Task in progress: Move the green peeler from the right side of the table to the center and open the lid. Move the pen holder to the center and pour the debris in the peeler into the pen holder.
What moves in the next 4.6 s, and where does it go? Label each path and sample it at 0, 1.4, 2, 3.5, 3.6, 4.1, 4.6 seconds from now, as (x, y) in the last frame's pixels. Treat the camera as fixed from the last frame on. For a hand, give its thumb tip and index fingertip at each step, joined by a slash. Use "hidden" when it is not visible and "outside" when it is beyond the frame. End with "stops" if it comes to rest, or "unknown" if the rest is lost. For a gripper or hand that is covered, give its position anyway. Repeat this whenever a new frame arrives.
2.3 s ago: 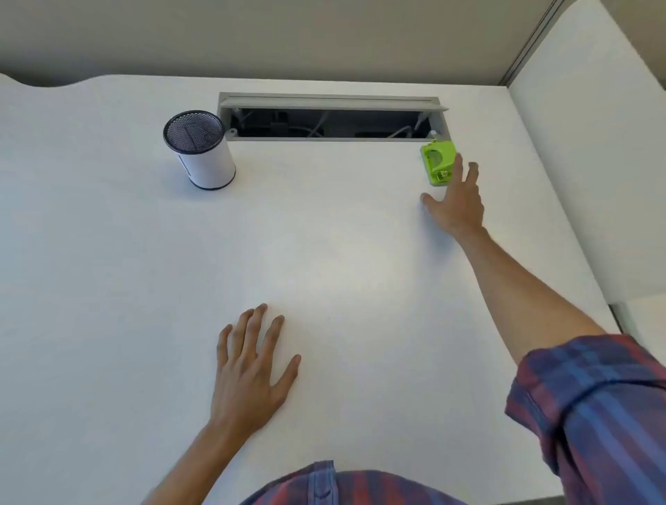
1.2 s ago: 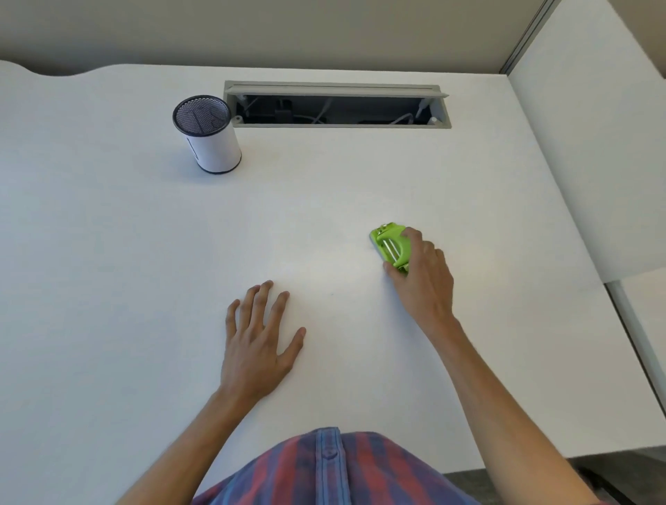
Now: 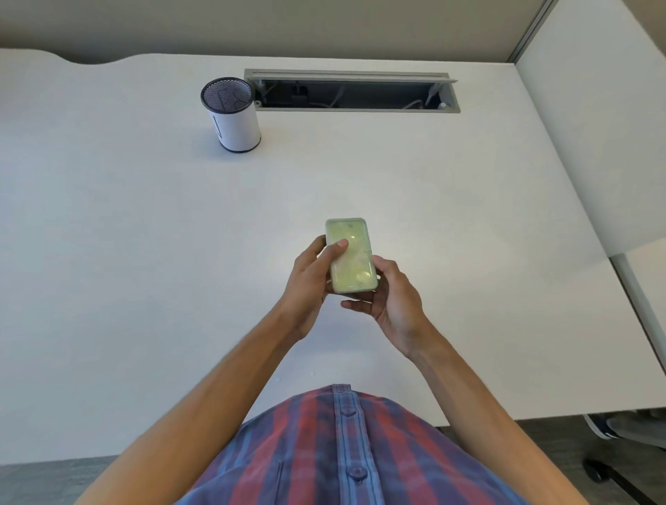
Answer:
green hole punch (peeler): (351, 256) (320, 266) (329, 264) (302, 265) (298, 265) (278, 262) (270, 260)
translucent plastic lid: (352, 255) (313, 247) (386, 229) (358, 264) (351, 253) stops
left hand: (344, 245)/(353, 243) (285, 229)/(328, 237) (300, 230)/(324, 233) (275, 236)/(297, 237) (270, 234)/(293, 236) (248, 235)/(273, 238) (238, 235)/(265, 237)
right hand: (371, 257)/(346, 261) (342, 269)/(338, 258) (440, 231)/(420, 229) (382, 258)/(396, 252) (358, 244)/(369, 234) (259, 146)/(263, 107) (239, 112)/(247, 112)

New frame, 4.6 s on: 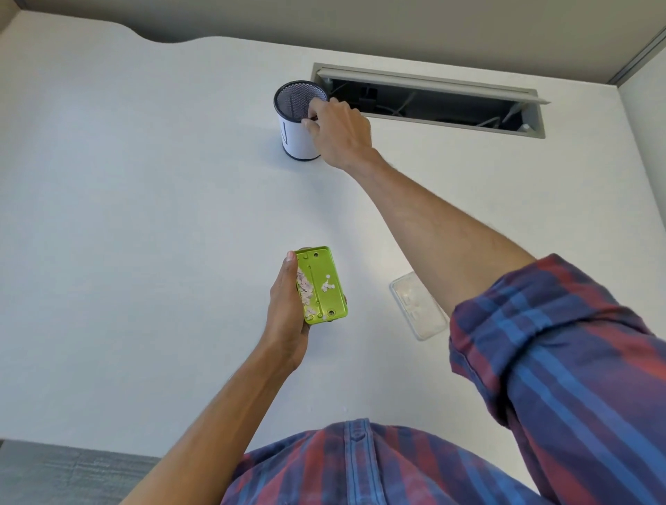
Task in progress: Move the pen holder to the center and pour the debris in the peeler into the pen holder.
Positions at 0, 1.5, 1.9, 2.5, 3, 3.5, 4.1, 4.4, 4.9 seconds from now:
green hole punch (peeler): (319, 285) (334, 226) (353, 224) (372, 229) (376, 236) (379, 239) (385, 246) (389, 248) (394, 255)
white and black mesh pen holder: (300, 121) (366, 286) stops
left hand: (291, 254)/(316, 256) (303, 190)/(329, 192) (330, 185)/(356, 187) (358, 187)/(385, 192) (366, 195)/(392, 197) (369, 201)/(394, 204) (382, 211)/(404, 209) (388, 215)/(410, 212) (397, 229)/(422, 221)
right hand: (309, 118)/(316, 117) (393, 278)/(402, 247) (373, 270)/(378, 222) (377, 285)/(364, 245) (378, 277)/(376, 235) (370, 307)/(368, 267) (377, 303)/(373, 273) (376, 306)/(369, 276) (382, 306)/(377, 278)

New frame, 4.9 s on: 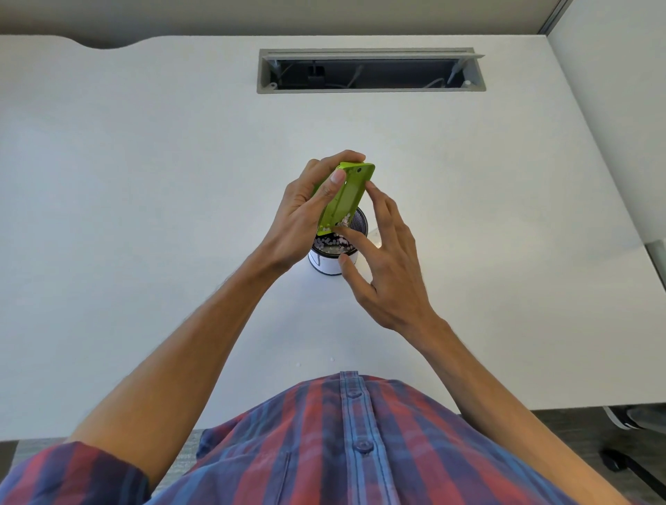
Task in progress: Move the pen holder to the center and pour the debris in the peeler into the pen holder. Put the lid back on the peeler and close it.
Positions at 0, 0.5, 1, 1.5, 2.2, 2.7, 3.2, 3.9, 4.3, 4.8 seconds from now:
green hole punch (peeler): (344, 197) (348, 192) (353, 190) (344, 183) (342, 186) (344, 186) (324, 188) (333, 198) (320, 204) (343, 222)
translucent plastic lid: (378, 249) (378, 249) (378, 249) (378, 249) (378, 249) (378, 249) (386, 252) (424, 238) (430, 201) (368, 210)
left hand: (342, 171)/(365, 161) (345, 168)/(367, 159) (351, 165)/(372, 156) (329, 153)/(355, 145) (327, 154)/(351, 148) (353, 188)/(367, 171) (303, 155)/(327, 146) (319, 172)/(337, 158) (287, 181)/(314, 176) (318, 208)/(337, 190)
right hand: (345, 249)/(337, 226) (354, 243)/(353, 213) (350, 242)/(349, 216) (334, 251)/(329, 217) (341, 242)/(347, 219) (371, 240)/(378, 216) (381, 267)/(403, 251) (411, 247)/(413, 238) (455, 208)/(423, 195) (374, 232)/(380, 201)

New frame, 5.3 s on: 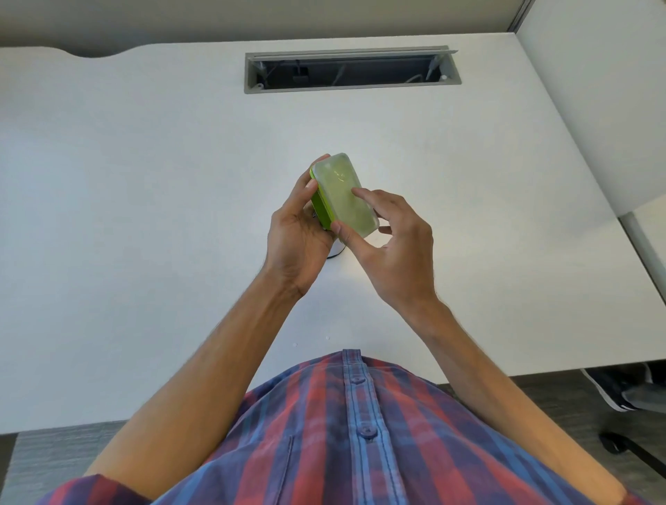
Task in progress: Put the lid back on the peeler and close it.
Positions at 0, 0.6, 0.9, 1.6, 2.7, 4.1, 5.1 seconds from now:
green hole punch (peeler): (337, 198) (338, 203) (304, 191) (326, 197) (329, 198) (338, 207) (346, 219)
translucent plastic lid: (346, 196) (344, 202) (352, 200) (333, 192) (333, 197) (339, 206) (346, 220)
left hand: (319, 183)/(335, 162) (318, 180)/(340, 172) (282, 172)/(296, 155) (309, 185)/(329, 168) (306, 180)/(323, 173) (306, 172)/(321, 201) (342, 181)/(349, 187)
right hand: (337, 221)/(357, 187) (337, 221)/(355, 194) (367, 218)/(366, 207) (335, 216)/(349, 188) (364, 215)/(356, 208) (366, 226)/(361, 223) (366, 182)/(361, 176)

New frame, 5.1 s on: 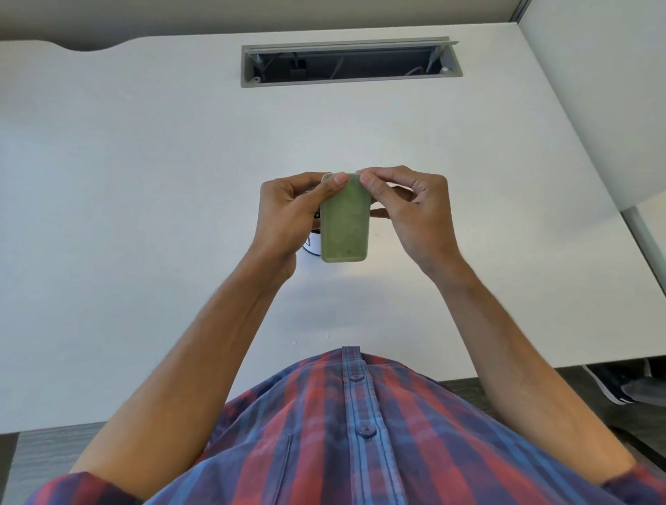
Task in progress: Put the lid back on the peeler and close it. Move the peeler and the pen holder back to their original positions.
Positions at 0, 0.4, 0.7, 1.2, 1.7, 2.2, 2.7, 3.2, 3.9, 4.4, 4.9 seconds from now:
green hole punch (peeler): (344, 217) (343, 209) (345, 207) (354, 190) (350, 184) (352, 182) (359, 179) (351, 187) (404, 202) (397, 213) (412, 185)
translucent plastic lid: (344, 218) (343, 209) (345, 207) (353, 190) (350, 184) (352, 182) (346, 179) (330, 187) hidden hidden hidden
white and black mesh pen holder: (313, 236) (313, 236) (313, 236) (313, 236) (313, 236) (313, 236) (313, 236) (313, 236) (313, 236) (322, 212) (316, 189)
left hand: (341, 178)/(348, 184) (330, 171)/(336, 182) (339, 181)/(346, 182) (349, 223)/(346, 223) (336, 211)/(349, 209) (325, 204)/(355, 214) (324, 189)/(321, 187) (333, 184)/(344, 164) (320, 229)/(283, 200) (336, 250)/(305, 221) (326, 231)/(294, 202)
right hand: (365, 179)/(360, 173) (364, 221)/(366, 226) (363, 229)/(362, 230) (372, 212)/(369, 211) (370, 209)/(367, 206) (370, 197)/(350, 195) (354, 198)/(359, 165) (340, 218)/(366, 162) (393, 218)/(418, 183) (389, 230)/(414, 206) (407, 207)/(426, 176)

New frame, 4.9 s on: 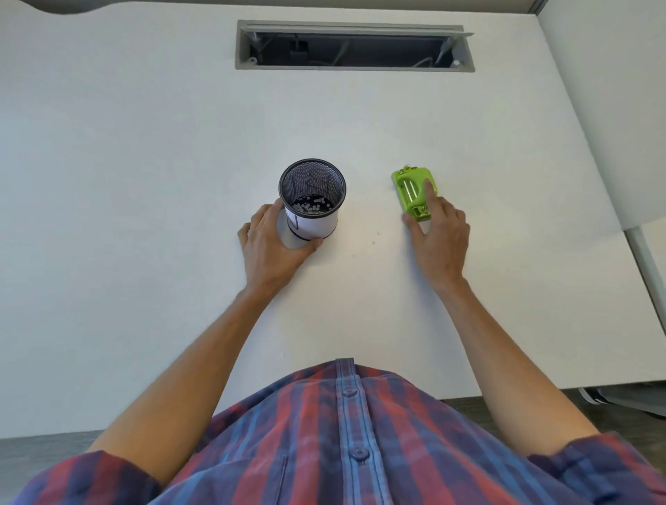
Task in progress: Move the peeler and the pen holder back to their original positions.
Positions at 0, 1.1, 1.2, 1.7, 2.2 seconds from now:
green hole punch (peeler): (414, 192) (446, 96) stops
white and black mesh pen holder: (312, 200) (311, 179) (308, 171) (273, 96) (253, 62)
left hand: (321, 238)/(288, 204) (318, 223)/(290, 198) (316, 216)/(288, 191) (286, 143)/(251, 120) (268, 109)/(229, 84)
right hand: (408, 215)/(430, 184) (440, 118)/(457, 93) (440, 124)/(463, 93) (440, 132)/(460, 105) (440, 131)/(463, 104)

